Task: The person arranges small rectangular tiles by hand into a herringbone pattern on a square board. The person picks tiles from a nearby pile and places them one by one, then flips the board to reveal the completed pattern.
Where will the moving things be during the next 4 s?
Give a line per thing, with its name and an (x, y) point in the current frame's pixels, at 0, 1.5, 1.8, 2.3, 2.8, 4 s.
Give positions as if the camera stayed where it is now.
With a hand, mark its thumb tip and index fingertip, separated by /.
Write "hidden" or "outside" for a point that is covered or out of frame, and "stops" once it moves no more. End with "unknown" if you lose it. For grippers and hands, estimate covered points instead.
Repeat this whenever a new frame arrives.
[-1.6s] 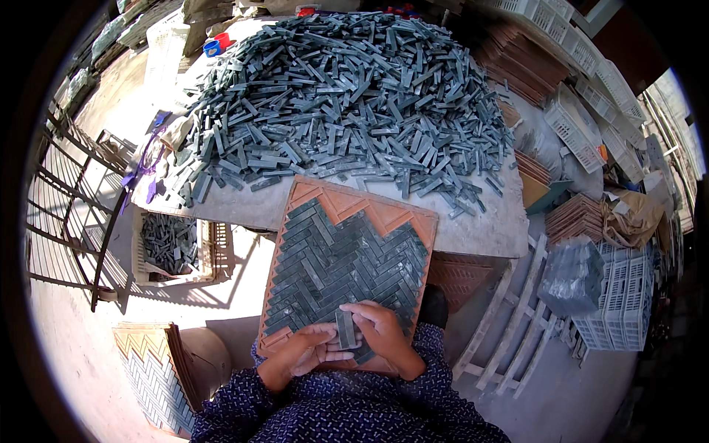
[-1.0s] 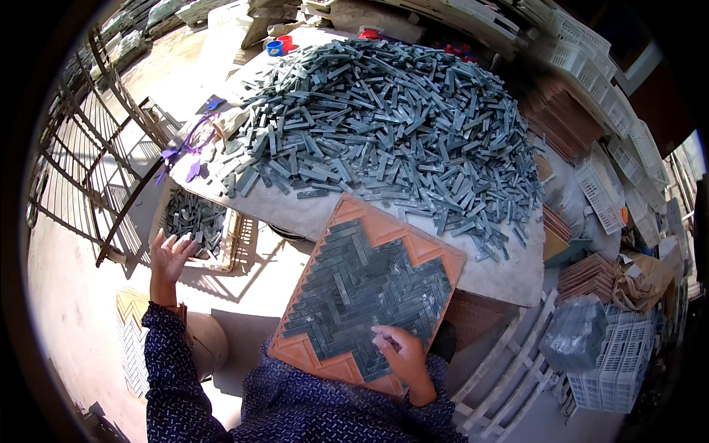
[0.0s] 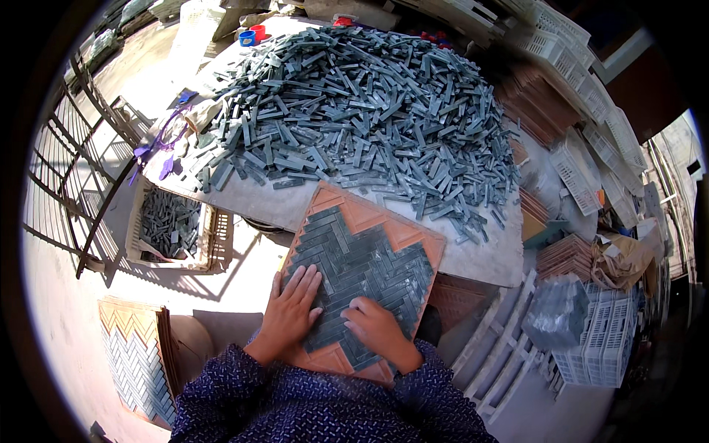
small bunch of gray tiles: hidden (339, 369) (339, 363) (314, 344) (296, 310) (269, 304)
left hand: (319, 312)/(318, 274) (334, 364)/(348, 349) (330, 363)/(343, 348) (323, 345)/(332, 334) (301, 309)/(309, 304) (277, 308)/(284, 298)
right hand: (349, 325)/(348, 316) (362, 325)/(358, 319) (347, 253)/(341, 239) (336, 235)/(341, 224) (325, 245)/(327, 238) (349, 246)/(356, 237)

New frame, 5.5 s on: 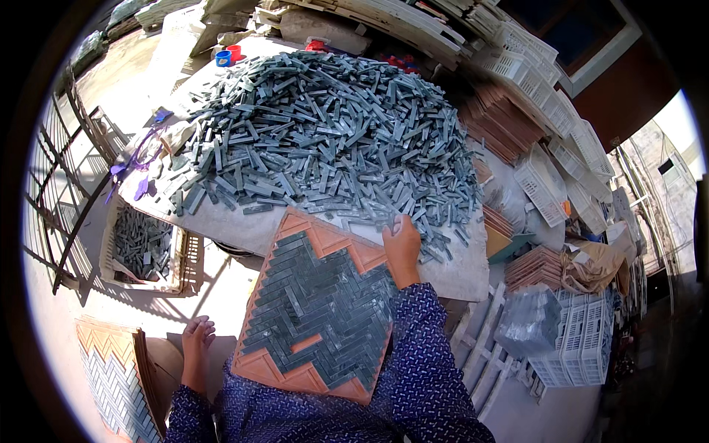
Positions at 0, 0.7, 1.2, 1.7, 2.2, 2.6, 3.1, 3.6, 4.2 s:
gray rectangular tile: (390, 221) (298, 304) (306, 341) hidden hidden hidden hidden hidden hidden
left hand: (202, 321)/(205, 317) (205, 315)/(211, 310) (252, 337)/(256, 331) (295, 367)/(297, 335) (309, 366)/(309, 327) (307, 364)/(307, 326) (306, 365)/(306, 326) (347, 323)/(349, 286) unknown
right hand: (385, 225)/(395, 222) (311, 305)/(310, 300) (319, 342)/(318, 334) (341, 329)/(344, 321) (406, 336)/(408, 332) (373, 316)/(368, 312) (404, 317)/(396, 314) (373, 333)/(381, 327) (378, 330)/(384, 328)

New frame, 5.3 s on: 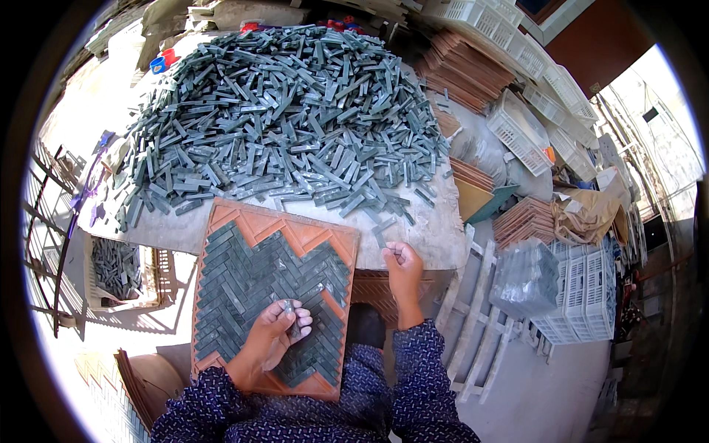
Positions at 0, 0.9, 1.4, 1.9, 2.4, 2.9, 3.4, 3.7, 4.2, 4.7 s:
small bunch of gray tiles: (291, 319) (302, 319) (289, 318) (288, 316) (284, 332) (278, 325) (276, 328) (280, 327) (294, 336) (299, 338)
gray rectangular tile: (380, 237) (352, 298) (352, 258) (299, 324) hidden hidden hidden hidden hidden hidden
gray rectangular tile: hidden hidden hidden hidden (373, 197) (353, 288) (338, 304) (335, 302) hidden hidden
left hand: (292, 313)/(298, 302) (302, 321)/(306, 297) (294, 318)/(295, 305) (293, 320)/(292, 305) (289, 323)/(290, 330) (284, 325)/(282, 320) (280, 328)/(282, 321) (276, 328)/(286, 318) (284, 327)/(302, 323) (290, 335)/(306, 326)
right hand: (383, 250)/(386, 245) (360, 301)/(358, 294) (361, 264)/(358, 259) (305, 329)/(302, 319) (373, 209)/(373, 195) (361, 298)/(364, 289) (348, 313)/(349, 308) (354, 310)/(353, 305) (312, 339)/(317, 327) (309, 344)/(313, 333)

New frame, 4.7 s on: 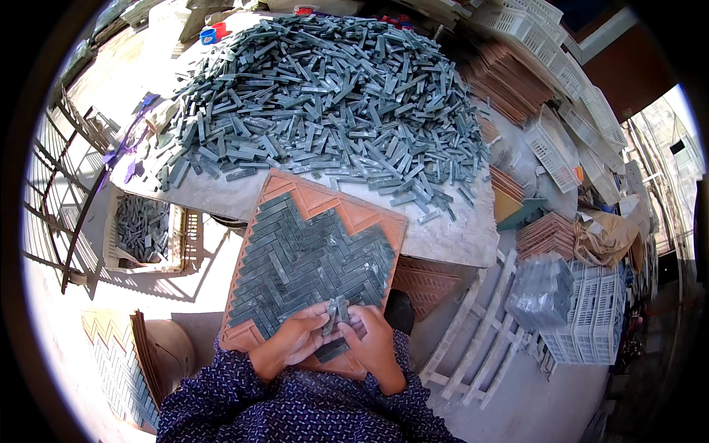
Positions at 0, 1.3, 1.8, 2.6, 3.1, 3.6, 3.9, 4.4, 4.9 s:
orange herringbone mold board: hidden hidden (406, 279) (408, 293) (449, 319) (529, 323) (532, 261) (404, 238) (316, 304)
small bunch of gray tiles: (336, 316) (176, 263) hidden hidden hidden hidden hidden hidden hidden
left hand: (328, 311)/(343, 305) (166, 258)/(173, 251) (165, 276)/(179, 277) (177, 275)/(182, 275) (173, 281)/(180, 273) (201, 253)/(209, 245) (293, 291)/(305, 291) (227, 136)/(304, 171) (232, 292)/(245, 264)
right hand: (345, 322)/(350, 311) (412, 294)/(412, 287) (412, 286)/(414, 282) (400, 280)/(399, 279) (468, 333)/(471, 327) (554, 366)/(555, 357) (565, 324)/(560, 311) (487, 312)/(514, 284) (391, 340)/(392, 330)

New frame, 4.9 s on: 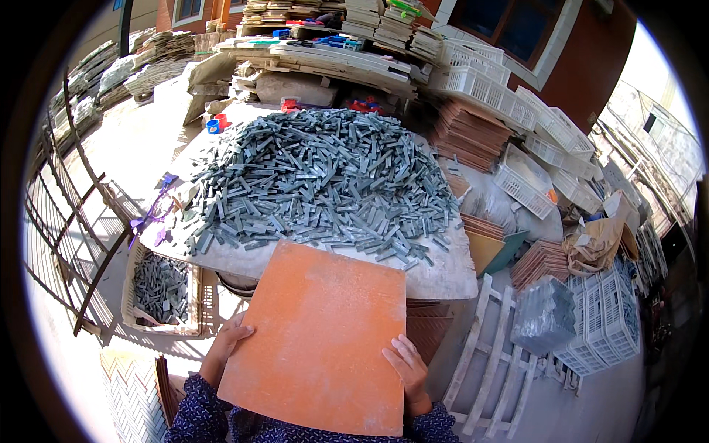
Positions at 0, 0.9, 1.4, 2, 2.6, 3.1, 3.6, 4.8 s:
left hand: (253, 330)/(262, 313) (254, 317)/(262, 304) (258, 320)/(247, 324) (256, 321)/(246, 317) (254, 327)/(256, 305) (253, 328)/(256, 309) (251, 331)/(254, 311) (257, 309)/(262, 303)
right hand: (388, 364)/(387, 354) (383, 347)/(382, 336) (377, 354)/(370, 339) (383, 346)/(392, 328) (367, 343)/(382, 325) (388, 270)/(383, 265) (382, 266)/(383, 268) (387, 324)/(380, 325)

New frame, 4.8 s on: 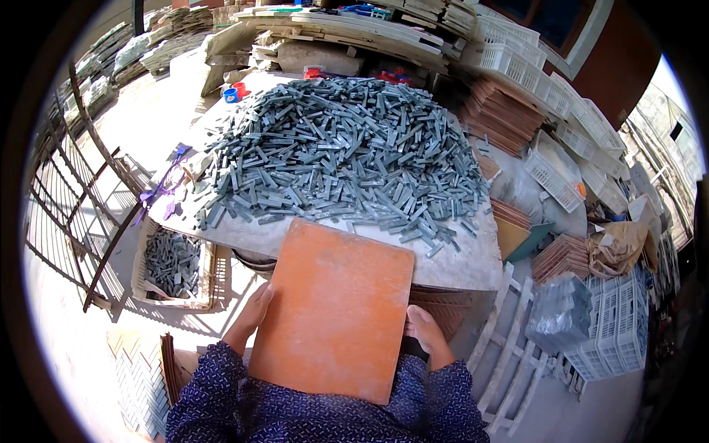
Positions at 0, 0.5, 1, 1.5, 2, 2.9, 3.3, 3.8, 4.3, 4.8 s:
orange herringbone mold board: hidden hidden hidden (338, 310) (333, 300) (331, 305) (331, 325) (334, 306) (334, 306) (320, 299)
orange herringbone mold board: (335, 310) (336, 308) (344, 293) hidden hidden hidden hidden hidden hidden (313, 366)
left hand: (272, 287)/(278, 279) (296, 286)/(300, 285) (293, 269)/(298, 260) (271, 289)/(283, 275) (273, 292)/(285, 279) (268, 301)/(278, 287) (265, 314)/(273, 302) (265, 288)/(274, 266) (271, 341)/(260, 305) (175, 285)/(224, 232)
right hand: (407, 310)/(399, 310) (386, 312)/(385, 299) (394, 299)/(391, 283) (402, 308)/(402, 290) (389, 312)/(386, 298) (391, 319)/(390, 306) (392, 333)/(391, 321) (399, 311)/(400, 288) (382, 358)/(402, 330) (499, 356)/(482, 289)

